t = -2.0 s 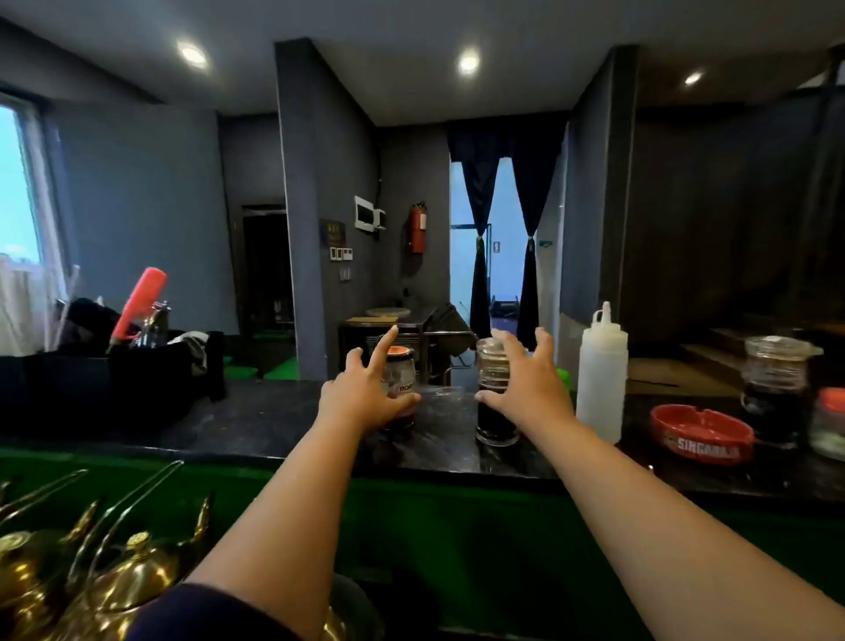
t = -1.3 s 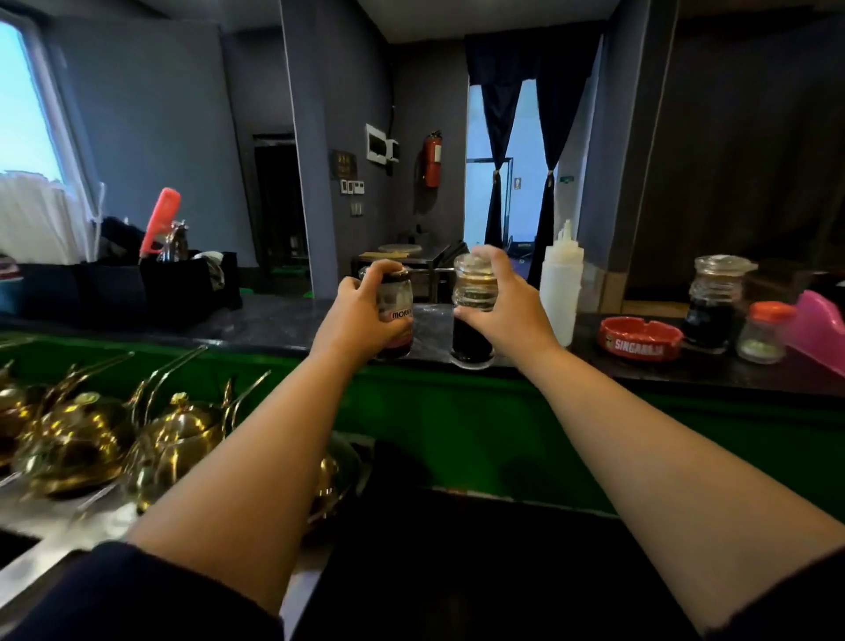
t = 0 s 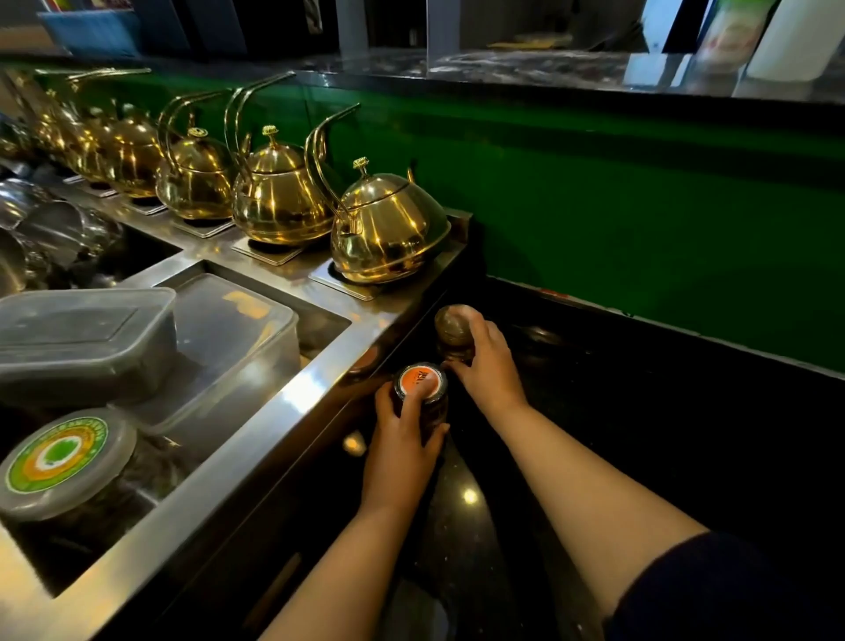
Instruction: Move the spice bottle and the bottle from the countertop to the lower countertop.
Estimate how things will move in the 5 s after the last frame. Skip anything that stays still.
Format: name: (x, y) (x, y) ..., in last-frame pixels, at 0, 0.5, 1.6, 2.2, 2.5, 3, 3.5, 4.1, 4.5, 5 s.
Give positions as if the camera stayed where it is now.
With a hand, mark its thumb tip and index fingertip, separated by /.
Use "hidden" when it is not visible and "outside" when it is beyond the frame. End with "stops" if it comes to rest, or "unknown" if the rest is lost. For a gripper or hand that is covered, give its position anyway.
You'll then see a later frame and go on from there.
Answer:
spice shaker with green cap: (733, 29) (733, 29) (736, 24) outside (573, 240) (494, 459) (489, 457) hidden hidden hidden
white squeeze bottle: (799, 37) (799, 37) outside outside (789, 117) (532, 377) (505, 381) (544, 404) stops
left hand: (447, 424)/(433, 375) (459, 424)/(445, 364) (745, 42)/outside (728, 1)/outside (607, 266)/(591, 177) (516, 479)/(496, 426) (507, 485)/(485, 423) (741, 363)/(740, 311) outside outside
right hand: (451, 364)/(452, 310) (521, 362)/(524, 292) outside outside (714, 182)/(777, 135) (512, 407)/(539, 364) (496, 411)/(517, 363) outside outside outside

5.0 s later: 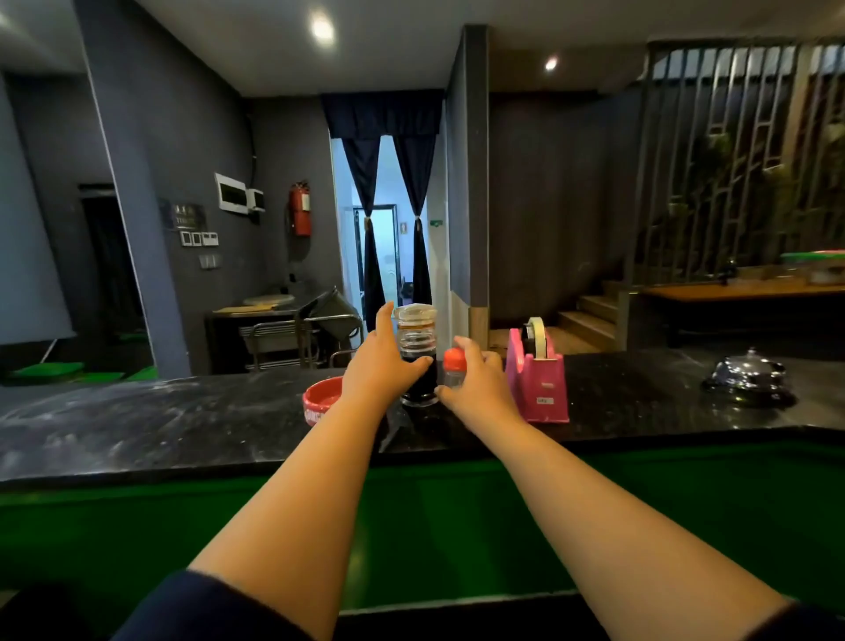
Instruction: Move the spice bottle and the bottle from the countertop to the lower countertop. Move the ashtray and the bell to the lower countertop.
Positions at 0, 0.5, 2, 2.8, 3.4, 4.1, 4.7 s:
glass cruet of dark sauce with white sticker: (417, 353) (395, 362) outside hidden hidden hidden hidden
spice shaker with red cap: (453, 369) (451, 383) outside outside stops
red ashtray: (323, 399) (323, 399) (323, 399) (323, 399) (347, 398) (385, 419) (664, 414)
left hand: (431, 358)/(390, 298) (416, 356)/(382, 309) outside outside (385, 413)/(292, 372) (423, 430)/(338, 387) (732, 440)/(618, 360)
right hand: (437, 387)/(455, 335) (443, 392)/(445, 344) outside outside/(345, 595) (413, 439)/(430, 413) (460, 471)/(470, 421) (757, 421)/(781, 379)

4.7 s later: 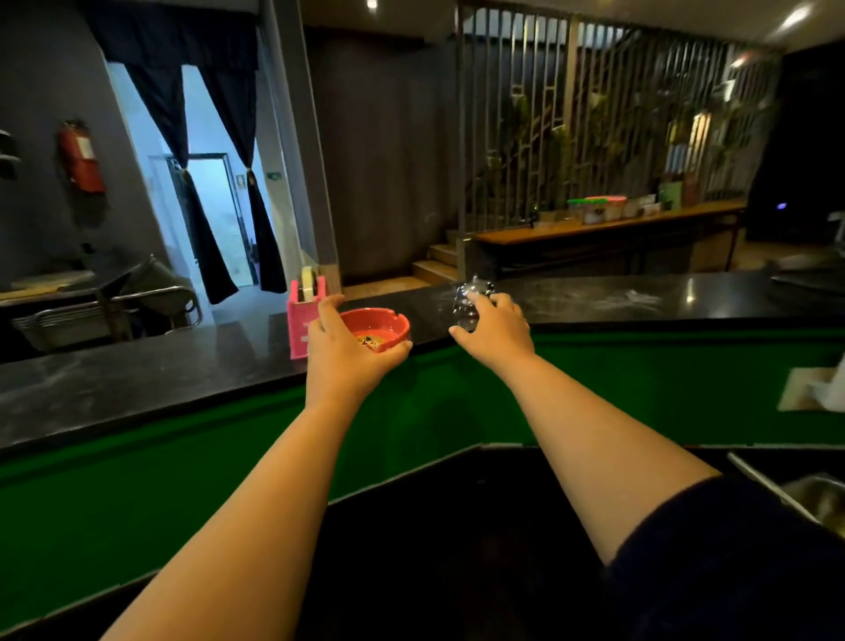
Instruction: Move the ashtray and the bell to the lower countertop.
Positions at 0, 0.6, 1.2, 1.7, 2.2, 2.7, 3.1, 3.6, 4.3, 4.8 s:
red ashtray: (374, 330) (416, 303) (337, 362) outside outside outside outside outside outside outside
chrome service bell: (471, 304) (465, 295) (423, 353) outside outside outside outside stops
left hand: (412, 341)/(342, 294) (448, 309)/(388, 275) (384, 369)/(296, 324) outside outside outside outside unknown
right hand: (452, 326)/(472, 294) (455, 306)/(478, 275) (409, 383)/(420, 329) outside/(172, 636) outside outside outside outside outside outside

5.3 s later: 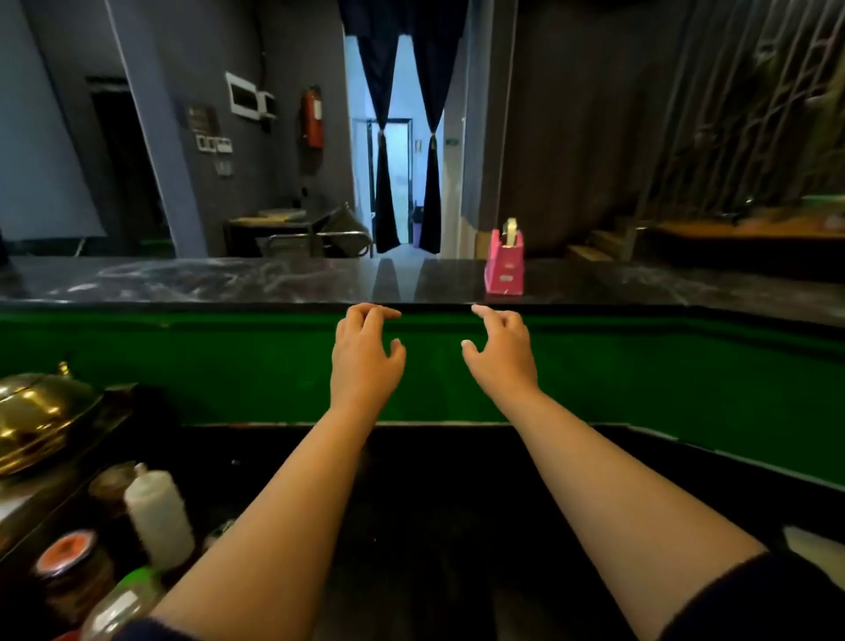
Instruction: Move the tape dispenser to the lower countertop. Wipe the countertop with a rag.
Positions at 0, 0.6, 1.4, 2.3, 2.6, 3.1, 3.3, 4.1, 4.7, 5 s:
pink tape dispenser: (504, 260) (505, 248) (400, 311) (294, 538) (290, 537) (290, 528) stops
gray rag: outside outside outside outside outside outside outside outside outside (64, 455)
left hand: (399, 338)/(395, 313) (460, 296)/(435, 279) (383, 290)/(366, 297) (288, 636)/(279, 585) outside/(264, 605) outside outside outside outside outside
right hand: (466, 340)/(476, 306) (487, 262)/(522, 251) (400, 329)/(430, 307) (287, 585)/(314, 545) (278, 590)/(310, 542) outside/(306, 604) outside outside outside (63, 487)/(66, 447)

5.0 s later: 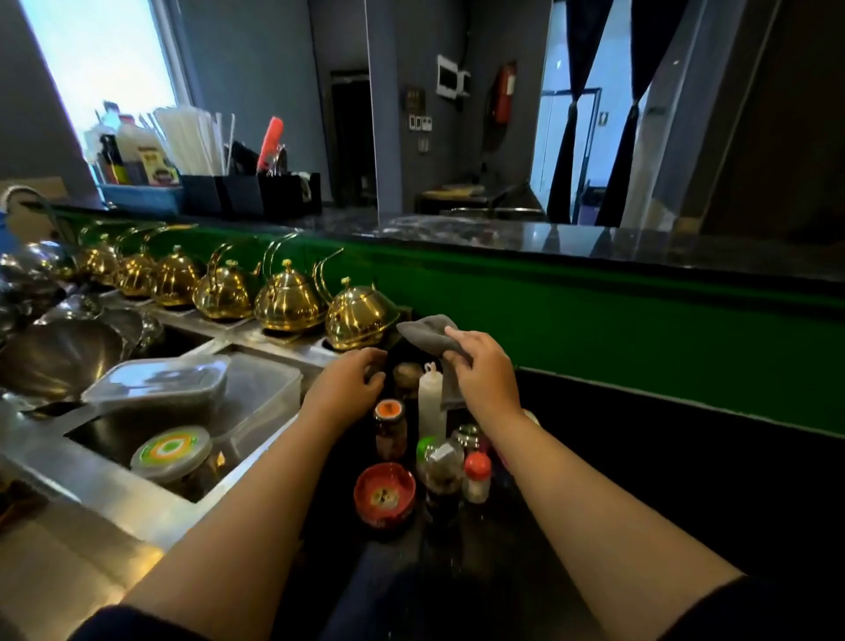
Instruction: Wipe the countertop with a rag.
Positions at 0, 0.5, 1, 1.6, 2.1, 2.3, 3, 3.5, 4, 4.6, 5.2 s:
gray rag: (432, 337) (410, 243) (364, 226) (379, 238) (377, 228) (396, 219) (438, 217) (427, 224) (425, 230) (441, 237) (456, 246)
left hand: (384, 372)/(387, 349) (374, 256)/(370, 234) (335, 219)/(341, 209) (346, 219)/(347, 217) (348, 215)/(346, 207) (355, 214)/(353, 205) (357, 214)/(357, 204) (399, 216)/(402, 211) (391, 206)/(397, 206) (408, 203)/(415, 204) (431, 206)/(435, 214)
right hand: (448, 354)/(445, 330) (421, 250)/(422, 231) (370, 233)/(347, 223) (369, 230)/(358, 225) (356, 221)/(354, 218) (382, 210)/(388, 211) (417, 217)/(437, 208) (413, 218)/(414, 217) (410, 226)/(415, 220) (424, 230)/(424, 225) (437, 234)/(434, 228)

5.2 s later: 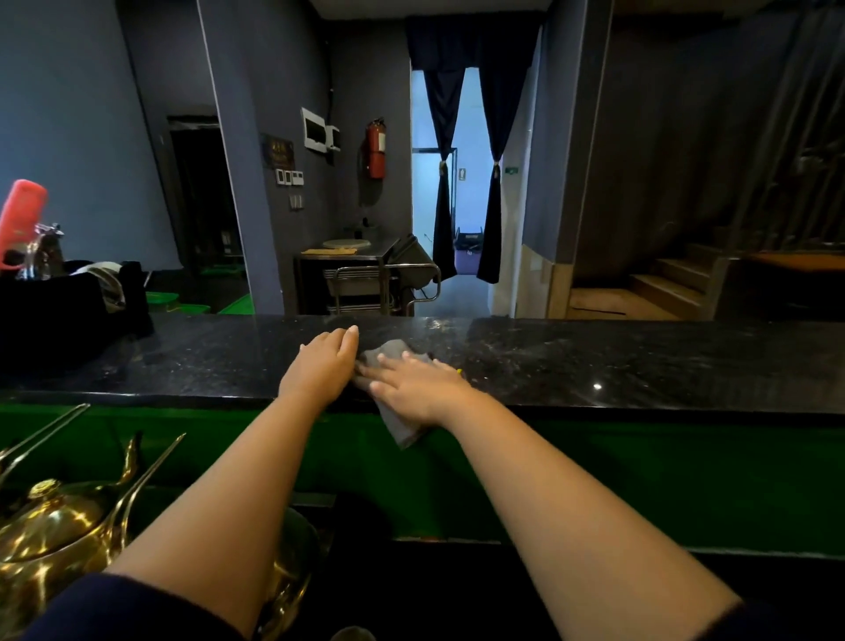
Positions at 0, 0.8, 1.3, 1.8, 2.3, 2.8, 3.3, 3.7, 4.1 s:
gray rag: (399, 386) (418, 323) (413, 350) (447, 362) (457, 365) (452, 330) (476, 366) (560, 383) (479, 345)
left hand: (351, 330)/(354, 335) (375, 361)/(370, 352) (369, 360)/(369, 351) (375, 354)/(370, 333) (531, 379)/(492, 349) (511, 332)/(479, 321) (522, 369)/(503, 348) (605, 384)/(572, 356) (522, 339)/(484, 320)
right hand: (371, 381)/(358, 363) (405, 323)/(409, 313) (397, 352)/(392, 337) (428, 361)/(423, 342) (550, 405)/(569, 346) (554, 425)/(589, 355) (583, 425)/(598, 355) (631, 426)/(630, 355) (635, 427)/(616, 346)

